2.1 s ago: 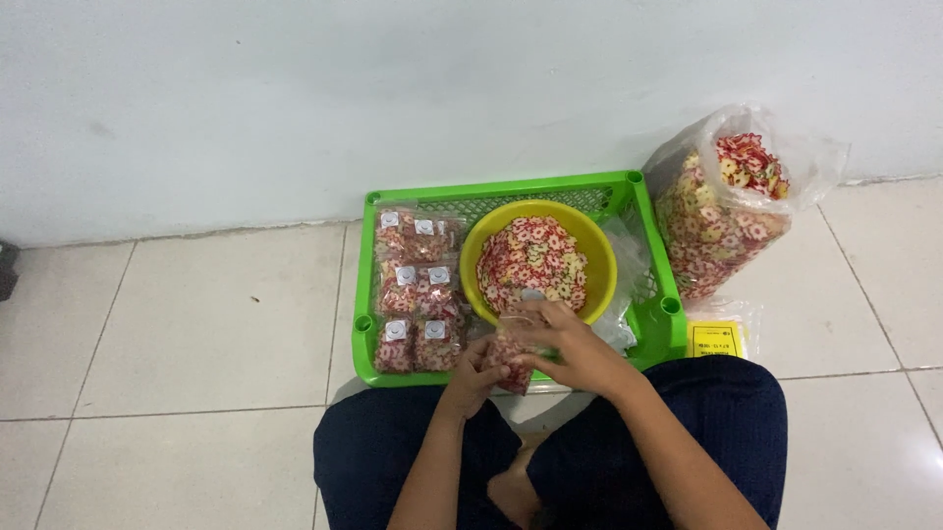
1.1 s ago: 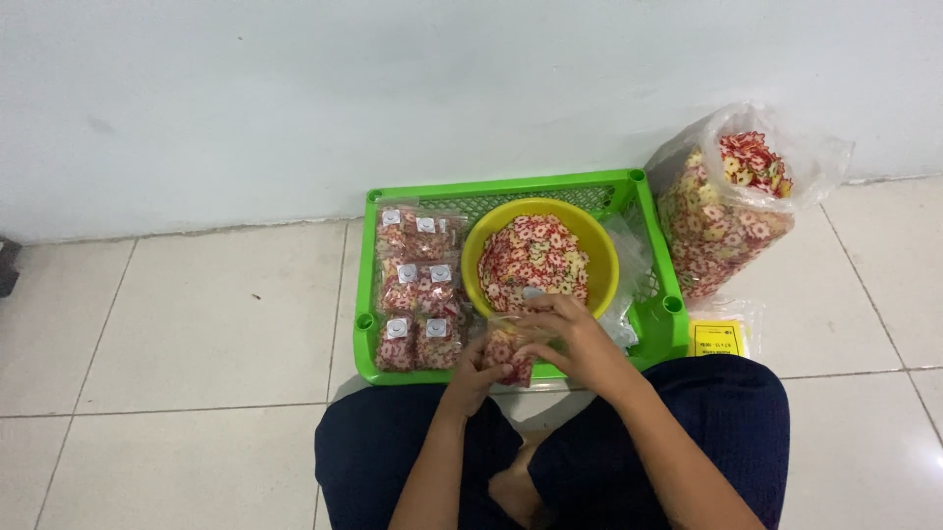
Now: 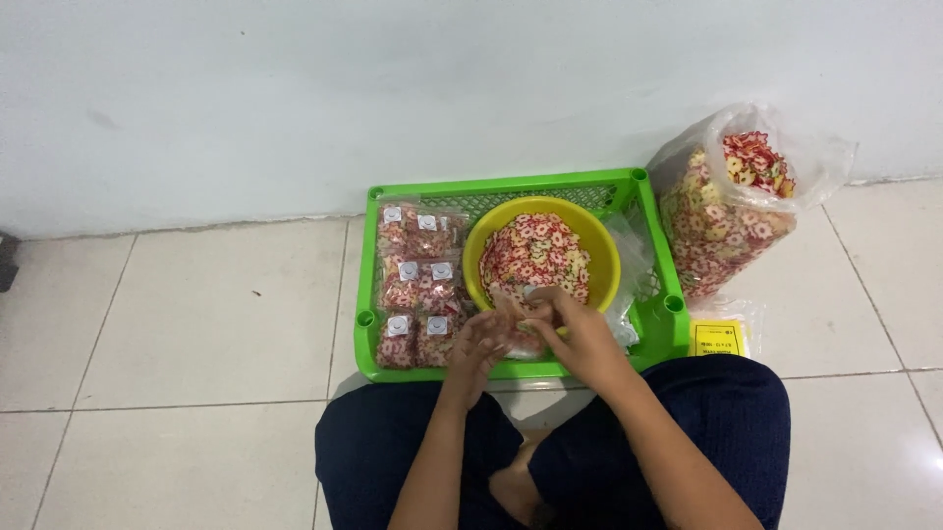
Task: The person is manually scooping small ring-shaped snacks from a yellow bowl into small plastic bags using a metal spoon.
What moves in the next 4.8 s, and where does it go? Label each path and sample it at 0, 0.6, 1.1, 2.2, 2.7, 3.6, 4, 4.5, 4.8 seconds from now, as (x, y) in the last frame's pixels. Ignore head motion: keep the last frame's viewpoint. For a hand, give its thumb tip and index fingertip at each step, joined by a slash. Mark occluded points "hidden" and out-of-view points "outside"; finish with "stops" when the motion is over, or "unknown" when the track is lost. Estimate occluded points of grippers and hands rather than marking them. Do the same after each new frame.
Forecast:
small clear plastic bag of snacks: (519, 330) (508, 382) (496, 354) (481, 337) (485, 337) (490, 333) stops
metal spoon: (536, 294) (536, 294) (536, 294) (529, 300) (539, 298) (562, 295) (552, 303) (571, 290) (541, 310)
left hand: (490, 338)/(489, 315) (467, 383)/(531, 337) (509, 368)/(505, 333) (503, 334)/(480, 313) (509, 334)/(482, 311) stops
right hand: (531, 325)/(535, 296) (516, 351)/(506, 328) (530, 354)/(525, 346) (554, 312)/(546, 300) (566, 312)/(564, 304) (581, 290)/(581, 289) (580, 286)/(567, 294) (617, 275)/(598, 280) (578, 293)/(564, 298)

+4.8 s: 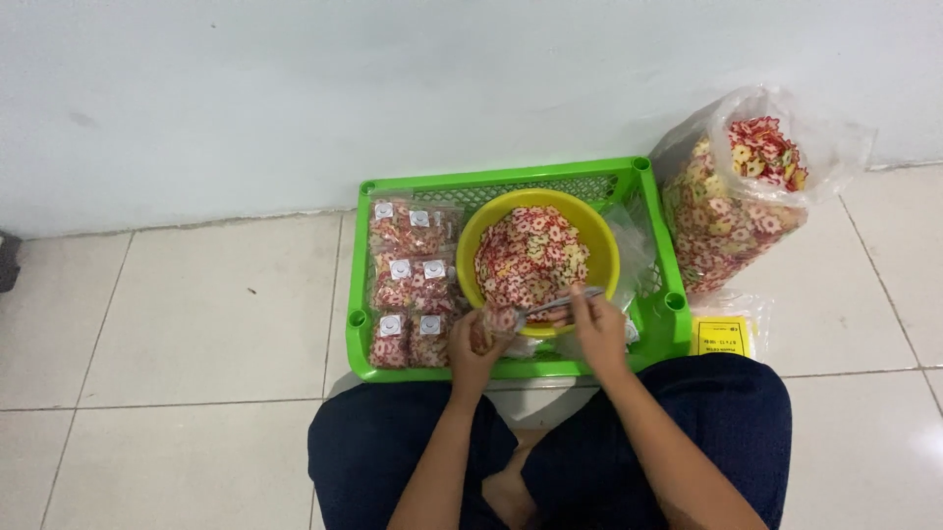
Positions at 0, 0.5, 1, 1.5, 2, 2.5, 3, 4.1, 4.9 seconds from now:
small clear plastic bag of snacks: (491, 330) (490, 333) (483, 354) (499, 387) (511, 367) (513, 371) (510, 358) (489, 335) (487, 337)
metal spoon: (536, 309) (525, 319) (548, 309) (542, 287) stops
left hand: (508, 335)/(482, 310) (509, 337)/(486, 310) (471, 335)/(485, 312) (444, 352)/(524, 359) (513, 360)/(520, 335) (518, 364)/(529, 351) (515, 359)/(517, 332) (509, 339)/(487, 311) (509, 337)/(487, 310)
right hand: (575, 290)/(560, 295) (549, 314)/(545, 307) (561, 316)/(562, 308) (519, 363)/(506, 352) (521, 350)/(511, 330) (521, 364)/(508, 343) (536, 337)/(529, 326) (570, 289)/(565, 278) (566, 300)/(563, 293)

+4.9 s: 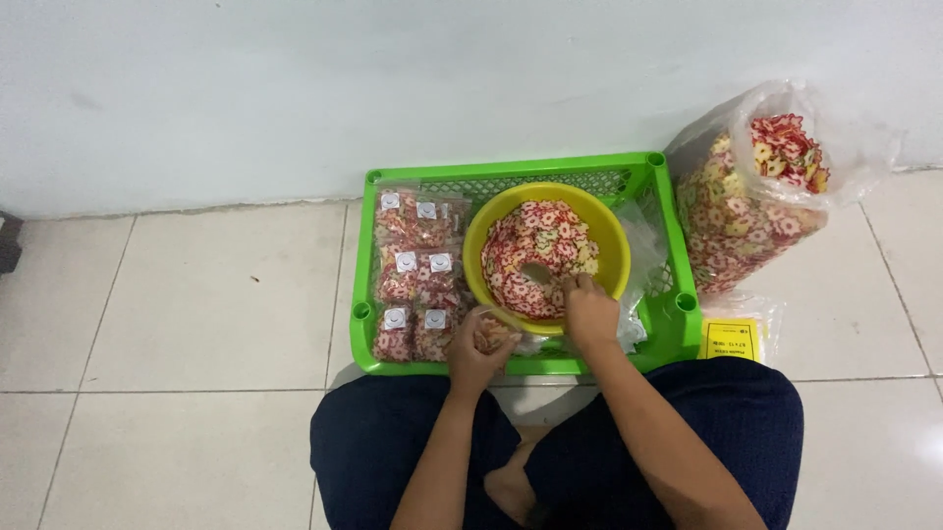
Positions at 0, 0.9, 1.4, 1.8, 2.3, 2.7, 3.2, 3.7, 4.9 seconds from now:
metal spoon: (553, 280) (544, 286) (542, 283) (536, 297) (538, 307) (568, 270) (559, 271) (566, 284) (531, 313)
right hand: (574, 298)/(571, 291) (566, 304)/(560, 297) (564, 299)/(554, 283) (557, 306)/(554, 297) (567, 315)/(563, 307) (598, 293)/(585, 276) (572, 278)/(572, 272) (591, 269)/(578, 278) (564, 305)/(547, 304)

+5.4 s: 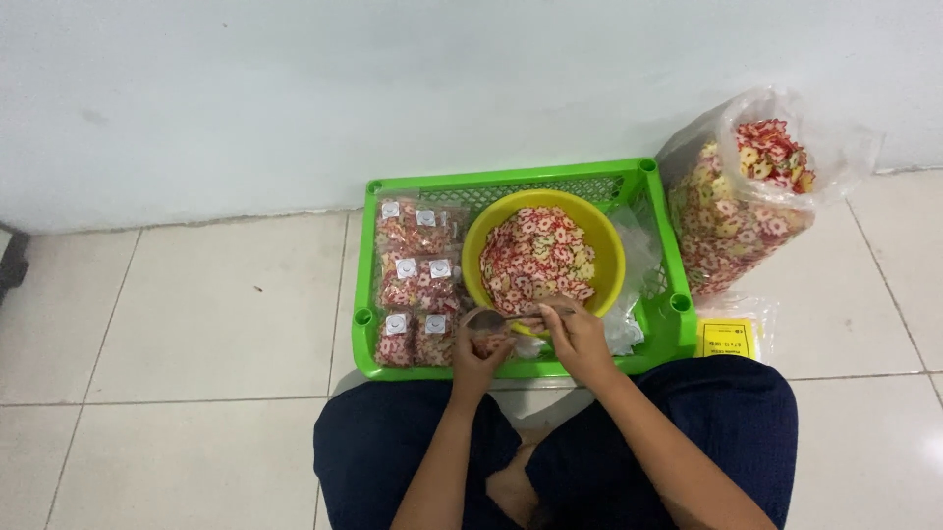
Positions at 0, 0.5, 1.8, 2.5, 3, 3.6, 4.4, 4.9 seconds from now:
small clear plastic bag of snacks: (489, 336) (492, 306) (549, 342) (553, 317) (540, 330) (522, 367) (506, 339) (494, 326)
metal spoon: (514, 319) (551, 309) hidden hidden (544, 281) (544, 281) (546, 295) (575, 278)
left hand: (511, 340)/(489, 311) (524, 325)/(489, 284) (559, 368)/(542, 307) (550, 348)/(543, 313) (536, 358)/(529, 321) (515, 369)/(536, 334) (517, 355)/(513, 318) (511, 335)/(500, 304)
right hand: (545, 307)/(532, 307) (557, 318)/(558, 310) (589, 319)/(586, 307) (597, 301)/(607, 268) (570, 315)/(569, 290) (537, 351)/(527, 345) (576, 287)/(576, 268) (593, 266)/(597, 263)

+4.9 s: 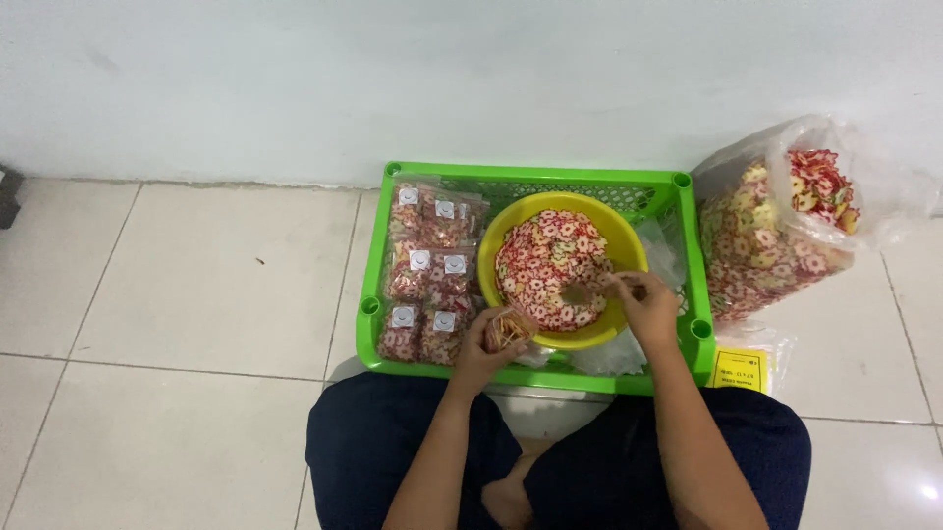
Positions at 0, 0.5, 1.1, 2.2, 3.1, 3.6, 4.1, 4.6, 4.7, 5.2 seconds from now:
small clear plastic bag of snacks: (507, 333) (503, 329) (506, 329) (501, 351) (521, 357) (533, 366) (537, 366) (531, 366) stops
metal spoon: (595, 291) (562, 303) (604, 293) (611, 282) (566, 313) stops
left hand: (524, 345)/(514, 310) (520, 341)/(503, 308) (527, 341)/(508, 305) (494, 332)/(513, 313) (527, 360)/(523, 327) (544, 377)/(539, 338) (545, 387)/(544, 348) (541, 380)/(541, 351) stops
right hand: (615, 280)/(619, 278) (595, 286)/(582, 296) (663, 271)/(641, 284) (627, 287)/(629, 287) (622, 318)/(630, 309) (563, 338)/(563, 328) (555, 352)/(553, 335) (545, 366)/(544, 345) (547, 364)/(542, 346) (546, 365)/(538, 349)

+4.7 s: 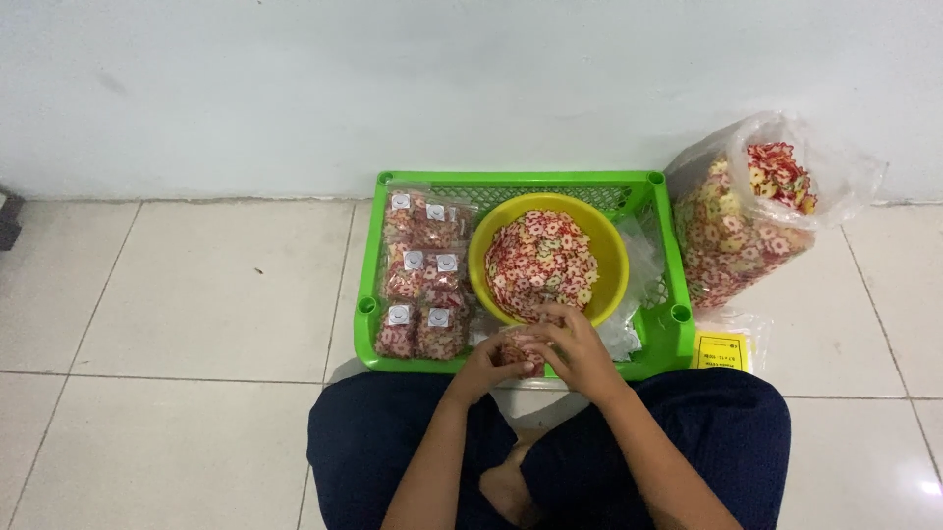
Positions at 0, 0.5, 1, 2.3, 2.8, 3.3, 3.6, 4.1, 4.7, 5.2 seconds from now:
small white paper label: hidden hidden hidden hidden (637, 323) (558, 298) (536, 310) (539, 312) (520, 323) (516, 332)
left hand: (530, 366)/(530, 344) (529, 365)/(531, 339) (523, 359)/(513, 333) (518, 366)/(501, 320) (522, 363)/(503, 318) stops
right hand: (535, 348)/(529, 329) (533, 348)/(525, 332) (610, 299)/(607, 290) (629, 325)/(627, 322) (638, 328)/(650, 322) (568, 299)/(557, 296) (539, 312)/(543, 308) (536, 313)/(532, 301) (528, 330)/(519, 316) (523, 328)/(517, 315)

